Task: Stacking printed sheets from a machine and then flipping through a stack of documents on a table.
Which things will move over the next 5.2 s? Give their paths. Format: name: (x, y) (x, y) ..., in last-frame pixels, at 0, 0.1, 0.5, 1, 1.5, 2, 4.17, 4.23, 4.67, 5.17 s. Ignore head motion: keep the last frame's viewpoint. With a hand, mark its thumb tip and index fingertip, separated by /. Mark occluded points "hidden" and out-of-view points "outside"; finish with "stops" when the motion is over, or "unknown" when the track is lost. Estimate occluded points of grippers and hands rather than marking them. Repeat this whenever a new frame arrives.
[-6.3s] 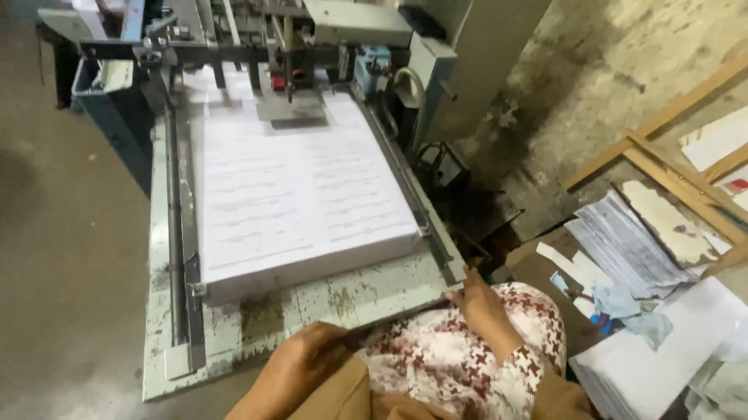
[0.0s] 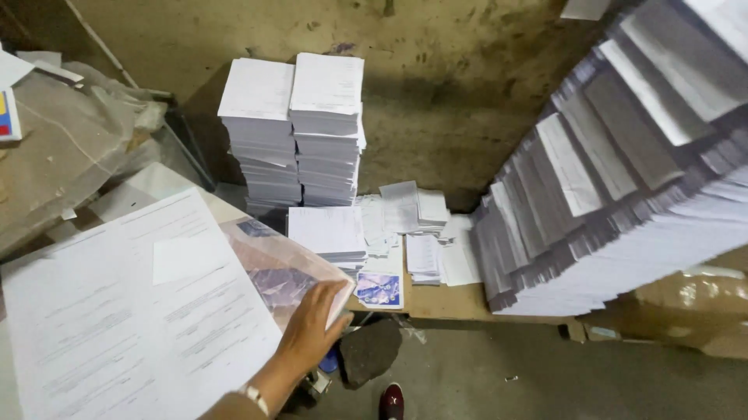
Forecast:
stack of white printed lesson plan forms: (326, 230) (326, 230) (326, 230) (326, 230) (330, 229) (328, 228) outside outside hidden outside
left hand: (346, 316)/(343, 281) (349, 278)/(341, 250) (347, 266)/(338, 247) (344, 262)/(337, 249) (344, 263)/(339, 250) (344, 266)/(336, 259) outside unknown

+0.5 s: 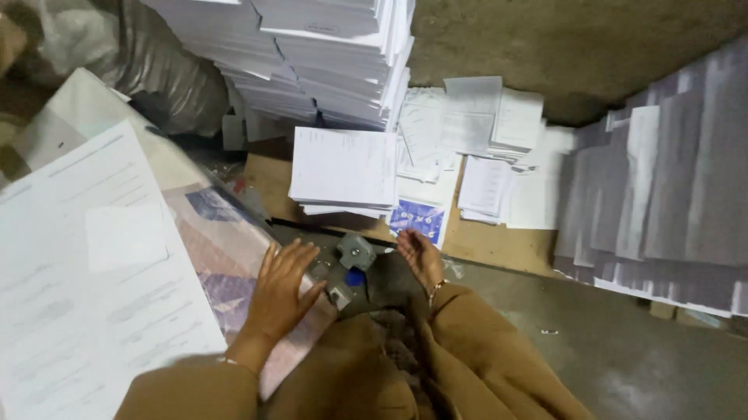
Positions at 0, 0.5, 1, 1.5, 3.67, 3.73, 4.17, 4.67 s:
stack of white printed lesson plan forms: (344, 168) (344, 168) (344, 165) (341, 164) outside outside outside outside
left hand: (328, 280)/(319, 247) (323, 276)/(317, 248) (323, 276)/(319, 253) (323, 279)/(318, 260) outside outside outside outside
right hand: (416, 231)/(406, 230) (394, 188)/(392, 194) (376, 176)/(380, 185) (368, 178)/(370, 175) outside outside outside outside

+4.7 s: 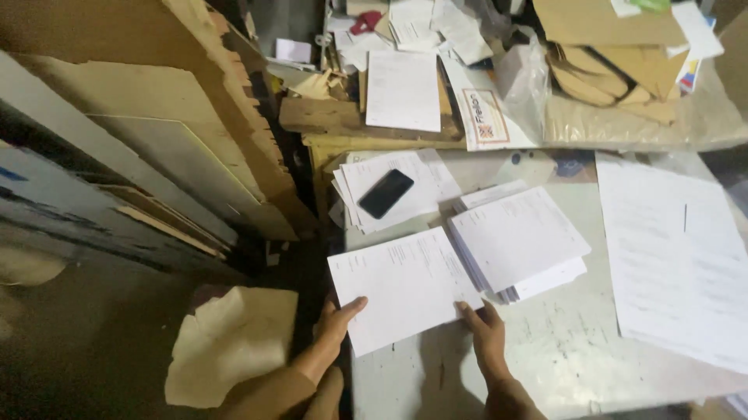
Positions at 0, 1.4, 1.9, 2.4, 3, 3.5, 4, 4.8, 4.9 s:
right hand: (462, 308)/(476, 309) (411, 403)/(443, 377) (417, 397)/(455, 382) (416, 387)/(442, 373) (434, 392)/(452, 377) (396, 330)/(418, 340) (389, 307)/(421, 323) (373, 327)/(380, 338) (370, 316)/(382, 332)

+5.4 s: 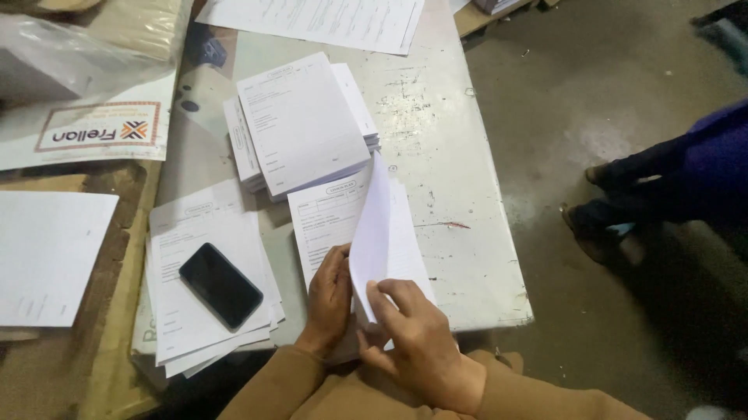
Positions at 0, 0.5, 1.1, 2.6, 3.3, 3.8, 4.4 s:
left hand: (347, 257)/(363, 249) (373, 263)/(363, 253) (336, 276)/(332, 262) (322, 274)/(327, 259) (315, 280)/(330, 269) (322, 285)/(334, 275) (323, 282)/(334, 279)
right hand: (363, 327)/(367, 289) (348, 324)/(353, 322) (428, 288)/(407, 265) (457, 278)/(401, 272) (456, 273)/(400, 267) stops

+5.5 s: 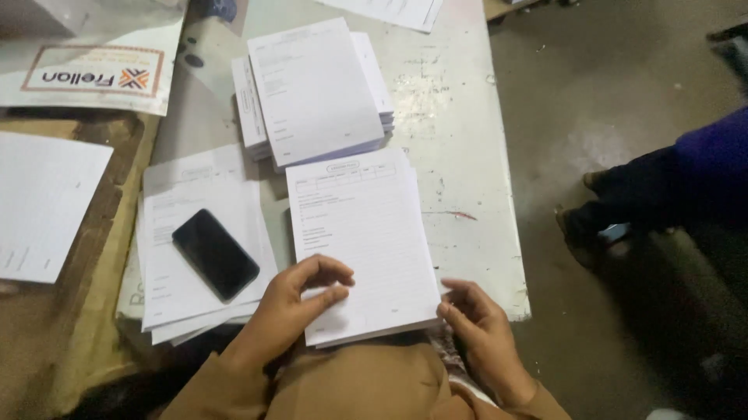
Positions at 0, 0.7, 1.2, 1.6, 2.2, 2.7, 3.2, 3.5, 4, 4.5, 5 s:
left hand: (347, 292)/(349, 279) (390, 233)/(393, 226) (389, 232)/(391, 226) (383, 225)/(387, 224) (380, 222)/(381, 221) (381, 223)/(382, 223) (382, 224)/(381, 223) (382, 224)/(381, 225) (382, 222)/(381, 223) (381, 219)/(380, 217) (397, 245)/(365, 194)
right hand: (443, 306)/(440, 285) (430, 311)/(442, 317) (423, 300)/(440, 313) (413, 309)/(443, 321) (418, 307)/(440, 320) (430, 308)/(441, 309) (433, 308)/(441, 306) (422, 305)/(439, 319) (409, 311)/(434, 315) (409, 315)/(429, 325) (426, 319)/(428, 335)

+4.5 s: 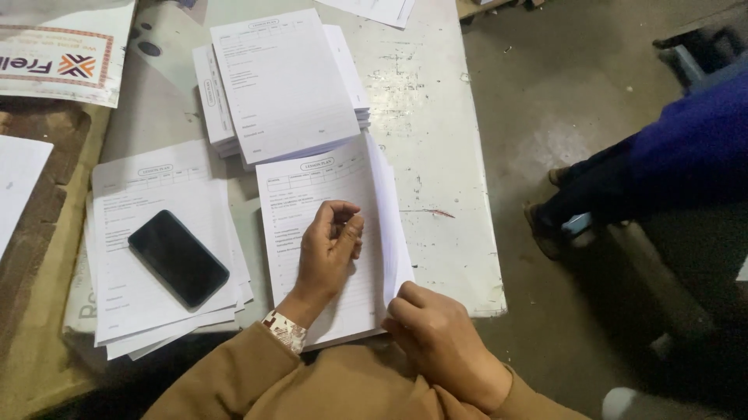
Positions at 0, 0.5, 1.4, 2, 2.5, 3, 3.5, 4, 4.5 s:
left hand: (359, 219)/(358, 216) (377, 246)/(343, 193) (370, 243)/(340, 192) (368, 239)/(335, 182) (366, 238)/(330, 177) (367, 239)/(330, 177) (364, 236)/(303, 169) (355, 228)/(359, 232) (377, 241)/(352, 229)
right hand: (390, 317)/(410, 327) (407, 320)/(409, 337) (415, 321)/(409, 336) (402, 313)/(413, 335) (395, 314)/(413, 333) (394, 315)/(415, 335) (398, 317)/(415, 325) (390, 318)/(409, 327) (390, 316)/(413, 334)

